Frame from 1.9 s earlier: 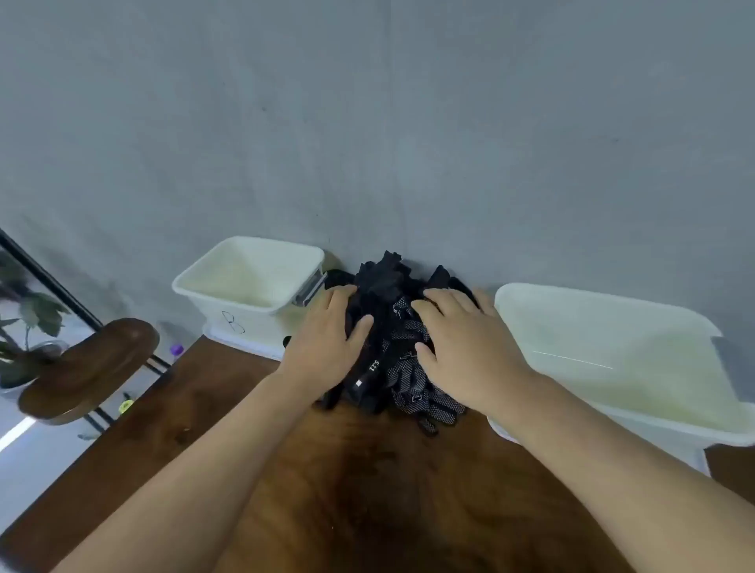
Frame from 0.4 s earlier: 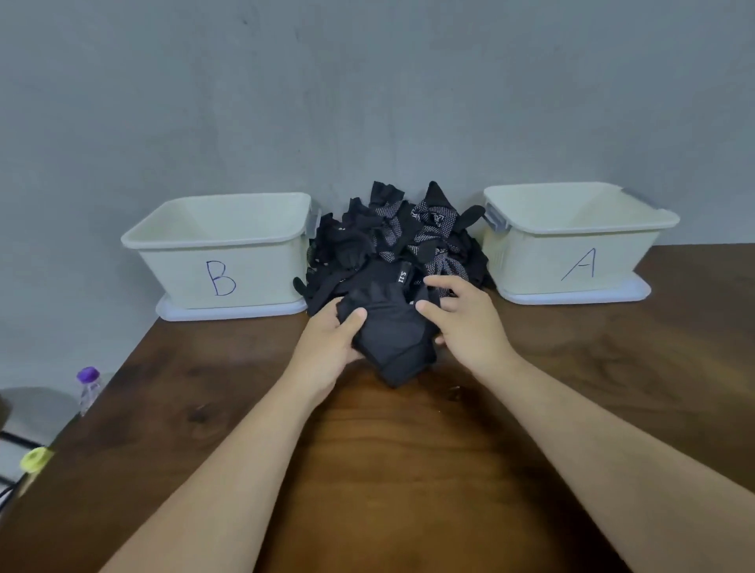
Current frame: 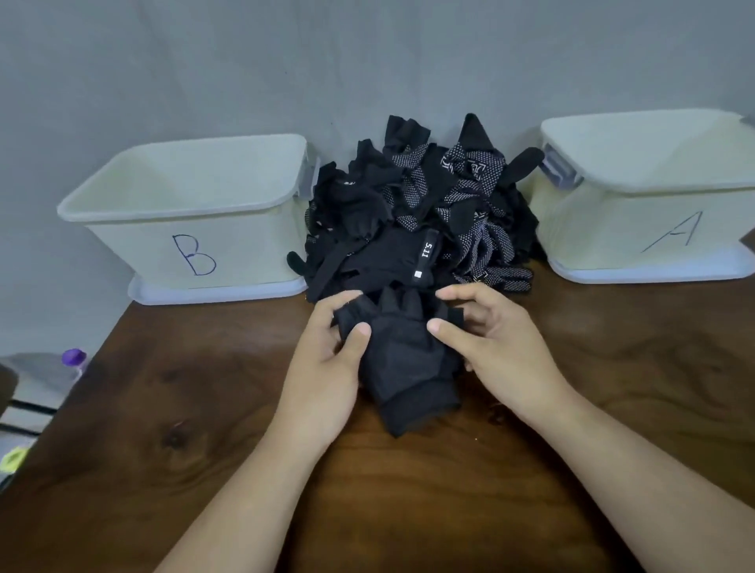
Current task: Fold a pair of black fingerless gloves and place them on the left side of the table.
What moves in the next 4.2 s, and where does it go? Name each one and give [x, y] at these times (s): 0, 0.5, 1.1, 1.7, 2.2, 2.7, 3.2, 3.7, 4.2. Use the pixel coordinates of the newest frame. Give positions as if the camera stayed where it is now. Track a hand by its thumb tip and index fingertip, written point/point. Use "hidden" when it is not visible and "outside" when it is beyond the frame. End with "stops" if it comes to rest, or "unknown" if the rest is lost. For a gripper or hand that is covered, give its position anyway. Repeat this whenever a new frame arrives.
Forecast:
black fingerless glove: [403, 360] [426, 379] [445, 395] [446, 427] [430, 436] stops
black glove with 5.11 strap: hidden hidden [356, 311] [356, 311] [357, 317] [353, 335] [349, 334] [347, 316] [323, 330]
left hand: [362, 321]/[364, 293] [404, 338]/[406, 312] [445, 398]/[456, 349] [459, 401]/[474, 356] [352, 336]/[351, 316] [305, 349]/[326, 346] [330, 331]/[314, 298] [382, 337]/[388, 309] [352, 323]/[353, 292]
right hand: [430, 322]/[436, 294] [437, 344]/[441, 309] [448, 317]/[440, 300] [450, 287]/[438, 275] [447, 302]/[433, 285] [444, 305]/[428, 300] [437, 342]/[417, 356] [432, 316]/[420, 292] [463, 284]/[462, 298]

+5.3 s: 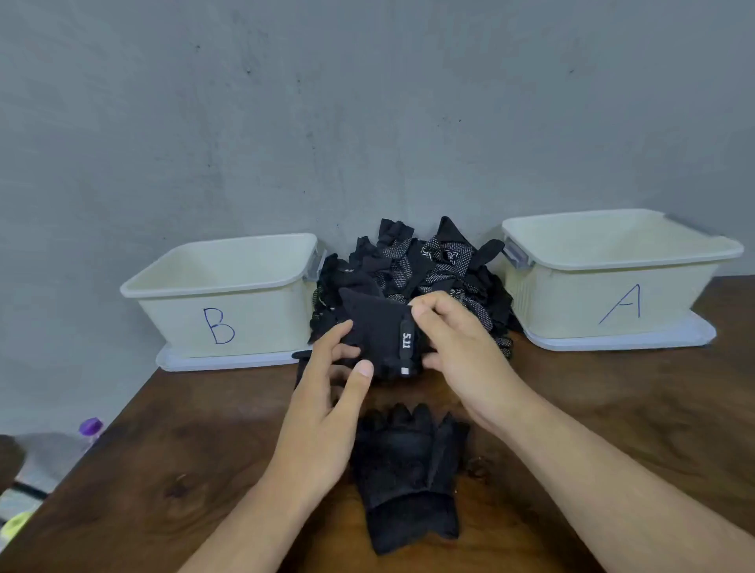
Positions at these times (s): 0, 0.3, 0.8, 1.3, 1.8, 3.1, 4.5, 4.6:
black fingerless glove: hidden hidden hidden hidden hidden [392, 235] [374, 236] [372, 219]
black glove with 5.11 strap: [377, 334] [360, 353] [348, 416] [326, 401] [269, 409] stops
black glove: hidden hidden [350, 285] [351, 285] [426, 333] [301, 368] stops
left hand: [365, 359]/[353, 322] [342, 363]/[353, 335] [330, 379]/[337, 350] [315, 363]/[328, 352] [375, 389]/[352, 328] [352, 386]/[359, 365] [371, 378]/[375, 356] [371, 376]/[374, 353]
right hand: [415, 304]/[402, 319] [392, 334]/[362, 333] [390, 355]/[368, 347] [366, 287]/[358, 266] [440, 333]/[446, 302] [430, 369]/[408, 342] [383, 226]/[387, 232] [383, 198]/[381, 202]

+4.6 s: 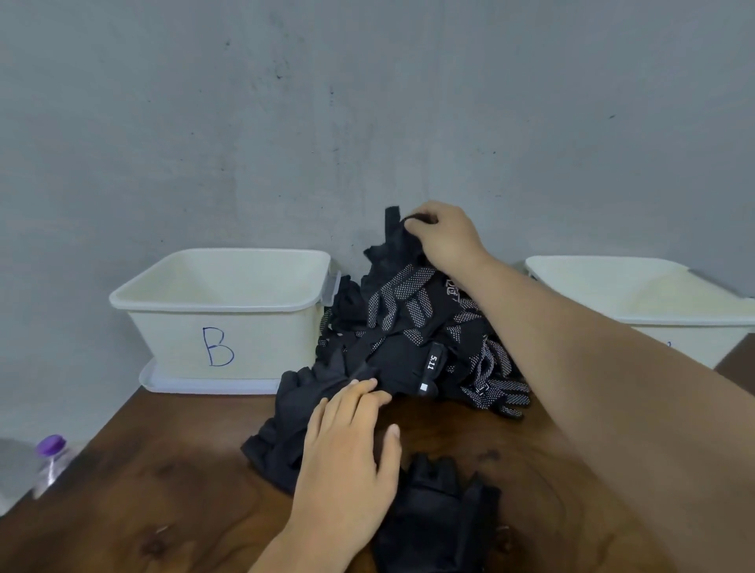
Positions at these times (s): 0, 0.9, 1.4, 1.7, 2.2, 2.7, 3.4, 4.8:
black fingerless glove: [436, 523] [436, 523] [436, 523] [436, 523] [436, 523] [436, 523] [467, 523] outside
black fingerless glove: [396, 246] [436, 131] [410, 270] [419, 294] [519, 340] [480, 407] [383, 434] [529, 435]
black dotted full-finger glove: [401, 295] [419, 217] [389, 359] [396, 401] [344, 425] hidden hidden hidden
left hand: [392, 424]/[393, 395] [385, 419]/[376, 378] [389, 404]/[340, 346] [353, 391]/[347, 372] [284, 392]/[297, 374] [438, 436]/[423, 395] [340, 395]/[339, 383] [510, 388]/[509, 374]
right hand: [409, 224]/[406, 227] [477, 110]/[481, 99] [448, 236]/[440, 234] [462, 274]/[452, 270] [547, 327]/[531, 311] [518, 395]/[485, 373] [511, 528]/[491, 526] [574, 426]/[559, 398]

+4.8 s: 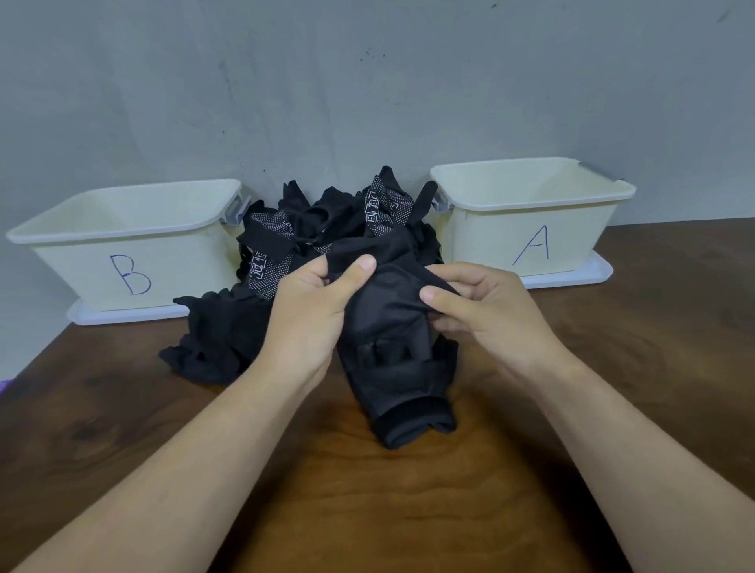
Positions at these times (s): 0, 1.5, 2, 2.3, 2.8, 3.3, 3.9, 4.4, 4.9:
black fingerless glove: [387, 301] [375, 296] [373, 354] [387, 355] [387, 351] [375, 346] [384, 358] stops
left hand: [369, 263]/[373, 255] [374, 382]/[365, 351] [365, 379]/[355, 320] [356, 377]/[365, 336] [359, 373]/[365, 336] [368, 385]/[343, 311] [340, 346]/[355, 322] [388, 384]/[388, 334] [386, 384]/[388, 337]
right hand: [427, 291]/[418, 271] [387, 284]/[384, 266] [407, 369]/[395, 353] [444, 355]/[433, 326] [439, 334]/[422, 329] [404, 365]/[384, 352] [415, 348]/[388, 345] [411, 374]/[388, 343] [412, 342]/[408, 342]

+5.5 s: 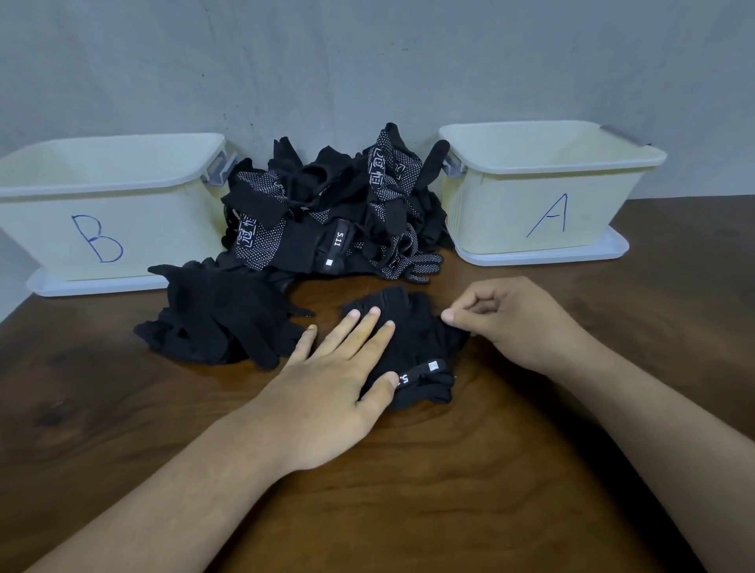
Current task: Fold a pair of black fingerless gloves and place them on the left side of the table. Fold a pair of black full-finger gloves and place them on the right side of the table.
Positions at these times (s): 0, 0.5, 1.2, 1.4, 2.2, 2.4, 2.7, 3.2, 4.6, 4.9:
black fingerless glove: hidden hidden [402, 335] [398, 336] [14, 339] [16, 339] [28, 346] [20, 353] [20, 373] [20, 373]
black fingerless glove: [413, 343] [407, 345] [397, 302] [391, 308] outside outside outside outside outside outside
black dotted full-finger glove: [230, 310] [230, 310] [230, 310] [230, 310] [230, 310] [230, 310] [230, 310] [230, 310] [333, 333] [346, 350]
left hand: [393, 369]/[394, 315] [396, 372]/[396, 317] [393, 331]/[339, 247] [370, 338]/[366, 265] outside outside outside outside [319, 276]/[310, 263] [319, 277]/[317, 285]
right hand: [441, 316]/[455, 325] [419, 326]/[446, 340] [440, 309]/[420, 273] [433, 335]/[414, 274] [46, 336]/[39, 264] [40, 349]/[39, 291] [41, 348]/[57, 303] [39, 337]/[53, 300] [373, 291]/[367, 292] [359, 309]/[330, 296]

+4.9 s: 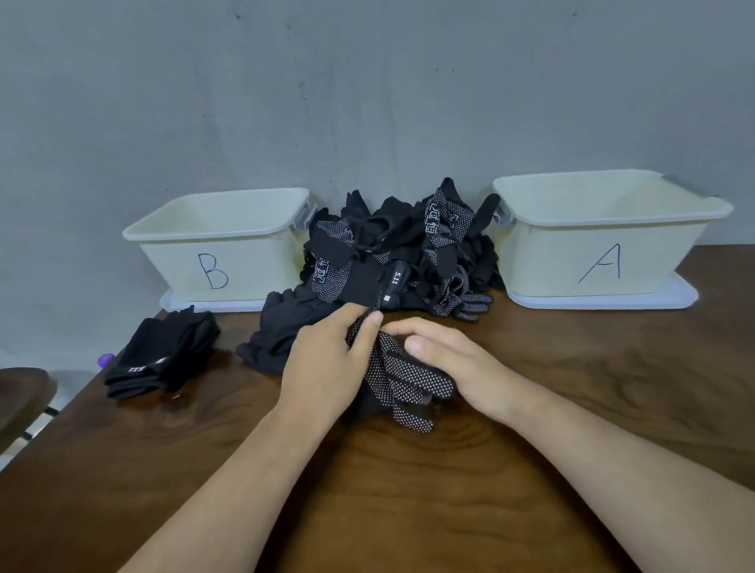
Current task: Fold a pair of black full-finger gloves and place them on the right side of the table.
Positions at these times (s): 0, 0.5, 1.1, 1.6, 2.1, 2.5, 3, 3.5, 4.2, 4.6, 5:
black dotted full-finger glove: [395, 376] [402, 371] [412, 374] [415, 375] [406, 376] stops
black full-finger glove: hidden [329, 244] [329, 244] [329, 244] [329, 244] [334, 237] [330, 188] [333, 184] [337, 222] hidden hidden
black dotted full-finger glove: [335, 279] [335, 279] [335, 279] [335, 279] [335, 279] [335, 279] [335, 279] [335, 279] [343, 278] [349, 258] [357, 241]
left hand: [376, 312]/[375, 318] [383, 338]/[388, 347] [403, 376]/[421, 351] [417, 382]/[423, 341] [398, 348]/[401, 327] [319, 279]/[330, 243] [312, 127]/[306, 144] [316, 108]/[309, 132] [345, 283]/[349, 252] [355, 233]/[353, 232] [355, 205]/[333, 236]
right hand: [407, 342]/[385, 328] [431, 332]/[420, 304] [444, 323]/[436, 310] [447, 316]/[437, 292] [449, 315]/[439, 285] [428, 332]/[417, 318] [428, 331]/[416, 317] [464, 321]/[436, 304] [453, 326]/[430, 309] stops

